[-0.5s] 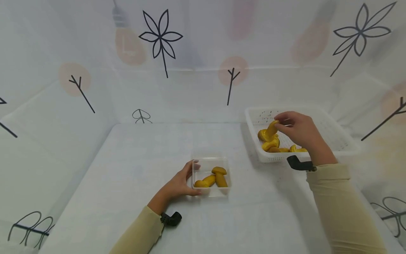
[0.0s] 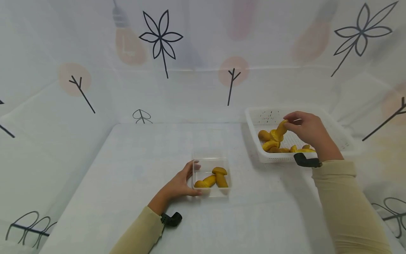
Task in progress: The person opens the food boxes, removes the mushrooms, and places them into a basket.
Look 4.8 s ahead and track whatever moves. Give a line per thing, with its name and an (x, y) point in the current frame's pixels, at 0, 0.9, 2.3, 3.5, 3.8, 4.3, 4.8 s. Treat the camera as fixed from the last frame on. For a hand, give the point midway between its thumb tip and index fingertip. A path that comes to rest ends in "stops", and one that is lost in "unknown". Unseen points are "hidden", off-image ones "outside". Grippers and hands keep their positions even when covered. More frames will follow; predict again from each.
yellow mushroom with a tapered stem: (278, 132) (288, 135) stops
right hand: (290, 122) (297, 125) (301, 127) (271, 129) (263, 132) (251, 139) (240, 148)

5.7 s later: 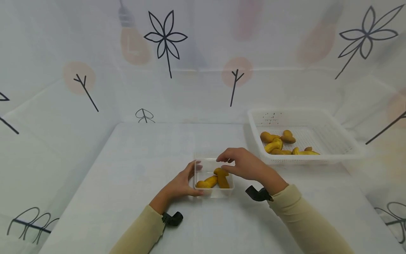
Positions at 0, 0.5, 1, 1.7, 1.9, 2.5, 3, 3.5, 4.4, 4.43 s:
yellow mushroom with a wide cap and thick stem: (222, 178) (222, 178) (222, 179) (221, 180) (221, 180) (221, 180) (224, 178) (226, 171) (241, 156) (242, 155)
right hand: (225, 166) (221, 173) (221, 176) (225, 177) (225, 177) (224, 178) (227, 173) (229, 165) (246, 147) (247, 146)

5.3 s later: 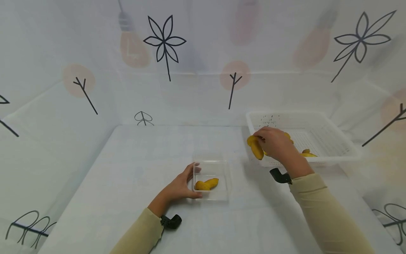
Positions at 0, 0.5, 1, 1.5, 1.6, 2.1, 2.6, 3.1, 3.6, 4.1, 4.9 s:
yellow mushroom with a wide cap and thick stem: (256, 147) (262, 142) (269, 137) (278, 136) (279, 136) (287, 134) (292, 132) (296, 138) (292, 135) stops
right hand: (262, 140) (270, 135) (279, 131) (289, 131) (291, 131) (300, 129) (309, 128) (312, 134) (312, 136) (305, 134) (279, 133)

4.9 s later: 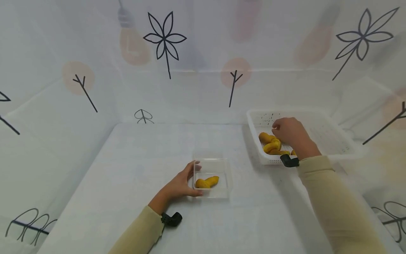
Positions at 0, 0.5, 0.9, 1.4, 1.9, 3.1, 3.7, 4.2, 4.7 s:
right hand: (280, 131) (266, 134) (255, 139) (242, 147) (232, 156) (209, 176) (205, 182) stops

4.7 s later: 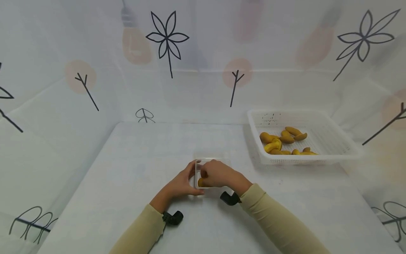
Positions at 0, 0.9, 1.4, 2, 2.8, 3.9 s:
yellow mushroom with a small round cap: (203, 181) (205, 180) (207, 178) (216, 173) (234, 154) (262, 139)
right hand: (208, 183) (209, 181) (210, 178) (220, 173) (239, 157) (269, 141)

